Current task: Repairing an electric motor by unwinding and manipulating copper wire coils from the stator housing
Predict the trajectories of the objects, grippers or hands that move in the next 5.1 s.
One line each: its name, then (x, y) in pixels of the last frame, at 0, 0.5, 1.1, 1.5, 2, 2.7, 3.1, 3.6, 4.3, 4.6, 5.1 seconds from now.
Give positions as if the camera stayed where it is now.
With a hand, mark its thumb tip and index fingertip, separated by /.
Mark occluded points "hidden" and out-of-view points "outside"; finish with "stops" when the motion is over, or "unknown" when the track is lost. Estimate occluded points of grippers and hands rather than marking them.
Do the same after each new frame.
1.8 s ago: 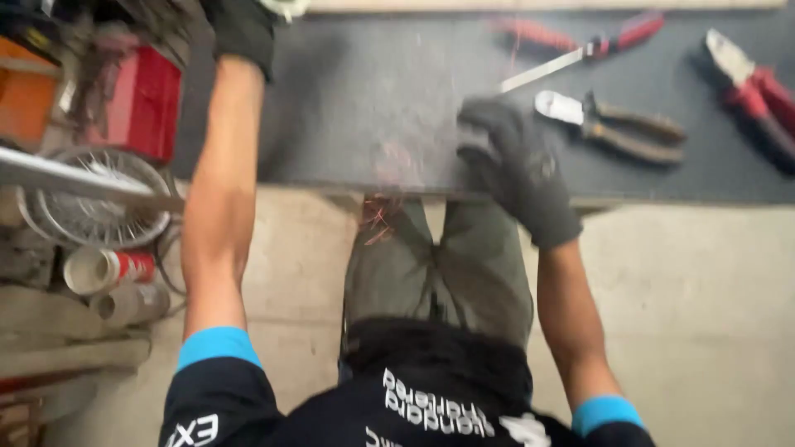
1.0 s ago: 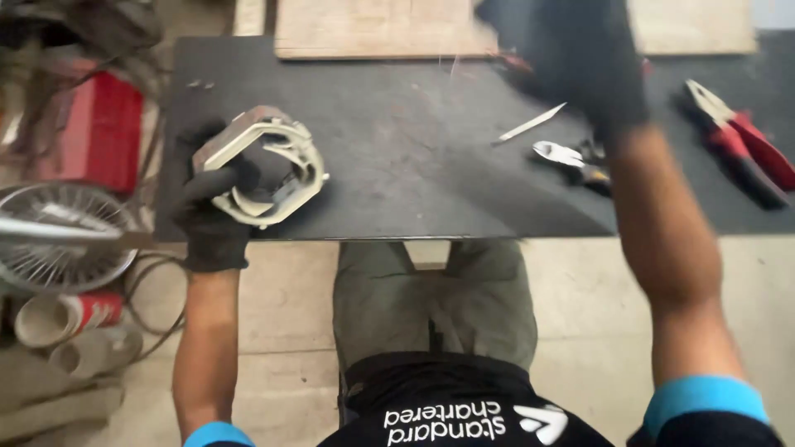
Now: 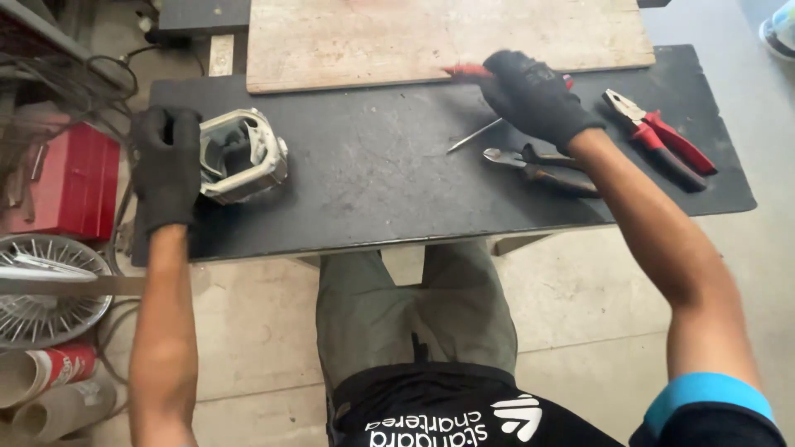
motor stator housing with white plastic frame: (240, 155) (241, 225) stops
spindle-shaped copper wire bundle: (478, 72) (472, 256) (480, 413) (449, 401) (451, 423) (442, 443) outside (436, 375) (444, 429) (436, 415) (453, 434)
left hand: (189, 118)/(196, 122) (390, 212)/(322, 128) (451, 445)/(455, 401) (413, 397)/(435, 394) (439, 428)/(455, 392) (445, 436)/(449, 434) (447, 437)/(451, 442) (436, 416)/(442, 421) outside/(449, 445) (439, 431)/(440, 413) outside
right hand: (488, 87)/(474, 77) (519, 231)/(503, 247) (484, 348)/(499, 338) (477, 392)/(472, 387) (475, 385)/(479, 410) (467, 417)/(443, 420) (453, 435)/(428, 392) (461, 359)/(455, 335) (477, 395)/(458, 417) (424, 429)/(399, 386) (463, 406)/(460, 366)

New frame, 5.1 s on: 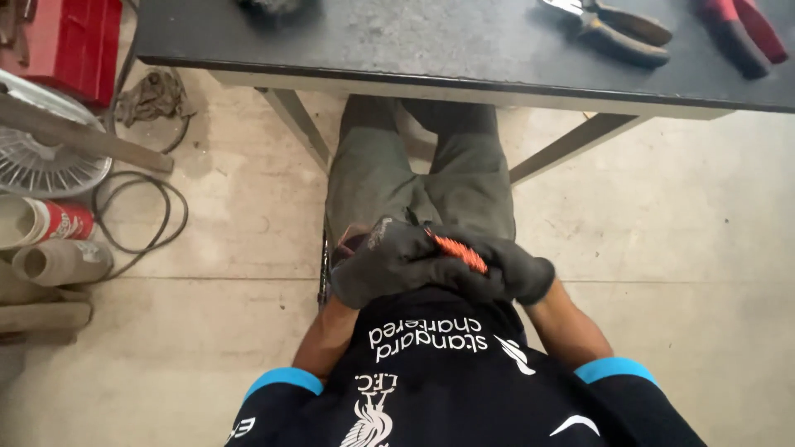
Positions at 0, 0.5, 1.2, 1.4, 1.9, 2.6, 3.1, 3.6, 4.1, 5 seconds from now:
spindle-shaped copper wire bundle: (460, 252) (460, 254) (453, 233) (451, 227) (450, 224) (457, 244) (458, 239) (459, 238) (463, 240) (443, 224)
left hand: (470, 266)/(452, 263) (451, 248)/(434, 263) (455, 223)/(457, 240) (447, 221)/(447, 242) (448, 217)/(452, 223) (445, 228)/(450, 233) (456, 228)/(463, 234) (446, 231)/(453, 241) (460, 235)/(460, 254) (440, 223)/(446, 227)
right hand: (464, 261)/(467, 227) (474, 244)/(448, 222) (449, 240)/(451, 193) (448, 249)/(444, 208) (452, 253)/(443, 217) (464, 265)/(448, 229) (440, 245)/(438, 206) (483, 253)/(454, 258) (442, 204)/(434, 178) (452, 243)/(448, 206)

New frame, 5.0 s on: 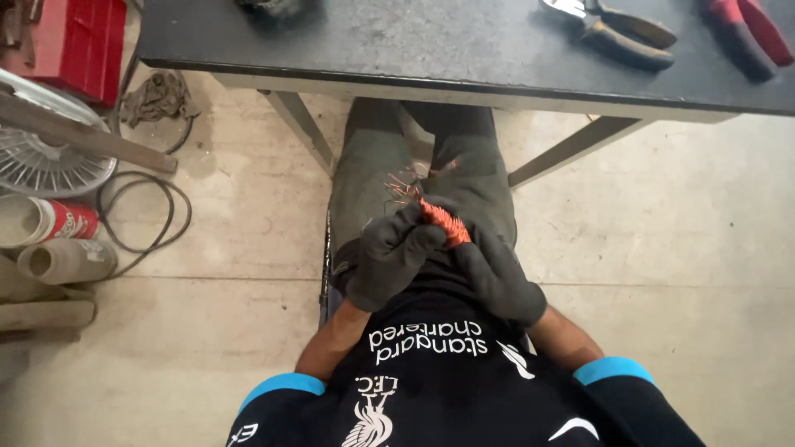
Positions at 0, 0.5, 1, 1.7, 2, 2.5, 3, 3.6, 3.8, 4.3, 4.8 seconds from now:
spindle-shaped copper wire bundle: (446, 223) (452, 222) (454, 213) (463, 235) (449, 201) (461, 221) (454, 235) (453, 232) (460, 235) (451, 224) (439, 215)
left hand: (442, 223)/(449, 227) (450, 223)/(456, 225) (456, 212)/(462, 218) (458, 236)/(461, 249) (453, 213)/(457, 216) (460, 227)/(467, 235) (455, 236)/(459, 240) (461, 241)/(463, 249) (448, 240)/(452, 250) (455, 229)/(454, 239) (446, 220)/(450, 226)
right hand: (455, 244)/(451, 205) (452, 241)/(451, 193) (448, 228)/(452, 181) (479, 224)/(464, 256) (458, 227)/(454, 203) (468, 242)/(467, 204) (493, 252)/(479, 273) (469, 233)/(450, 217) (480, 234)/(461, 260) (457, 239)/(442, 217) (452, 245)/(440, 227)

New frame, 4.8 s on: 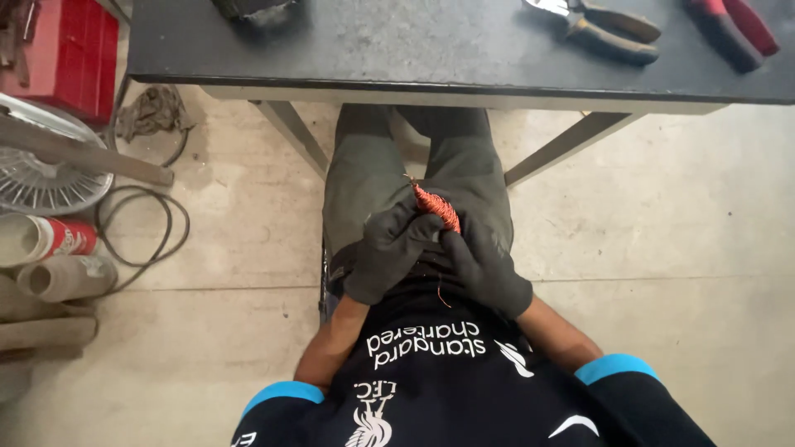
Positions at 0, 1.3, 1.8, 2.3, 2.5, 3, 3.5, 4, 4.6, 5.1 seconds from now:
spindle-shaped copper wire bundle: (437, 207) (440, 194) (443, 198) (456, 220) (449, 203) (444, 227) (453, 211) (614, 186) (574, 156) (473, 179)
left hand: (444, 211)/(448, 218) (437, 200)/(439, 207) (448, 201)/(450, 212) (442, 229)/(453, 240) (445, 218)/(456, 221) (452, 243)/(449, 245) (468, 222)/(433, 243) (376, 175)/(382, 171) (278, 166)/(267, 149) (472, 197)/(473, 166)
right hand: (450, 237)/(438, 220) (450, 223)/(441, 217) (441, 203)/(441, 192) (454, 229)/(450, 210) (455, 223)/(459, 196) (453, 219)/(443, 215) (480, 223)/(465, 244) (627, 211)/(583, 220) (580, 168)/(568, 175) (482, 209)/(499, 183)

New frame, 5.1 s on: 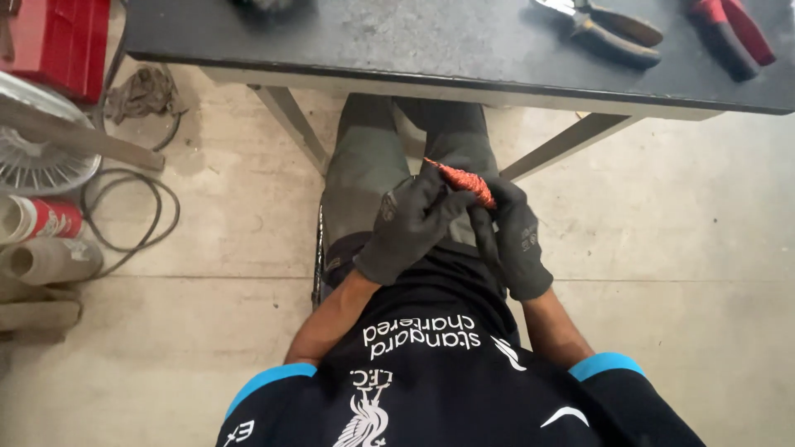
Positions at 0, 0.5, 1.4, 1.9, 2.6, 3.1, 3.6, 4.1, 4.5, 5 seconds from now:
spindle-shaped copper wire bundle: (466, 183) (459, 178) (431, 193) (423, 183) (413, 185) (419, 188) (421, 189) (414, 194) (422, 193) (416, 185)
left hand: (465, 200)/(465, 169) (439, 196)/(449, 187) (431, 207)/(436, 209) (424, 192)/(432, 193) (419, 197)/(427, 187) (419, 196)/(425, 200) (428, 204)/(427, 205) (432, 209)/(432, 212) (432, 214)/(437, 212) (432, 204)/(435, 205)
right hand: (475, 212)/(492, 187) (464, 207)/(482, 194) (464, 230)/(468, 256) (454, 226)/(456, 229) (449, 234)/(450, 224) (458, 228)/(455, 240) (453, 232)/(459, 253) (454, 231)/(453, 235) (460, 227)/(476, 257) (459, 234)/(455, 243)

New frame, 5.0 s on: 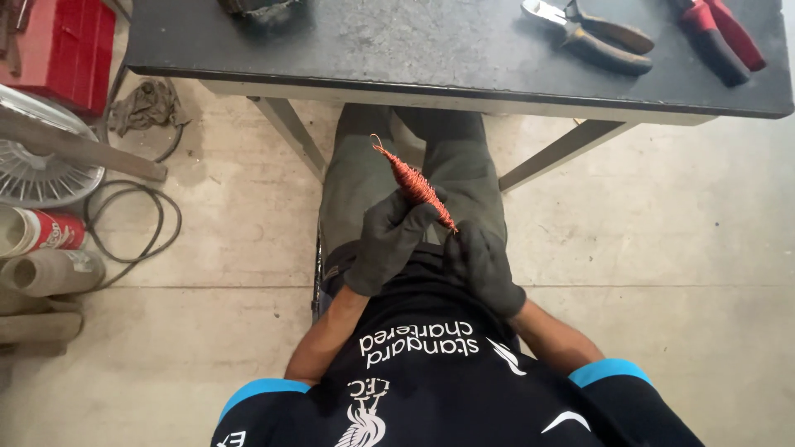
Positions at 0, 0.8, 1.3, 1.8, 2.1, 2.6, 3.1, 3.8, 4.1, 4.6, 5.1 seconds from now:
spindle-shaped copper wire bundle: (416, 186) (403, 177) (409, 178) (407, 175) (411, 175) (412, 175) (411, 174) (409, 172) (407, 175) (413, 177) (437, 191)
left hand: (432, 205)/(436, 206) (429, 197)/(428, 208) (432, 198)/(436, 202) (429, 190)/(430, 206) (420, 192)/(424, 207) (426, 198)/(430, 209) (428, 194)/(432, 201) (426, 194)/(434, 196) (428, 192)/(428, 212) (431, 197)/(437, 210) (437, 199)/(439, 209)
right hand: (459, 235)/(456, 244) (455, 220)/(460, 243) (447, 227)/(446, 221) (442, 218)/(449, 234) (440, 232)/(446, 229) (460, 213)/(455, 220) (452, 226)/(459, 245) (461, 220)/(470, 248) (448, 223)/(459, 232) (449, 224)/(459, 247) (462, 212)/(453, 182)

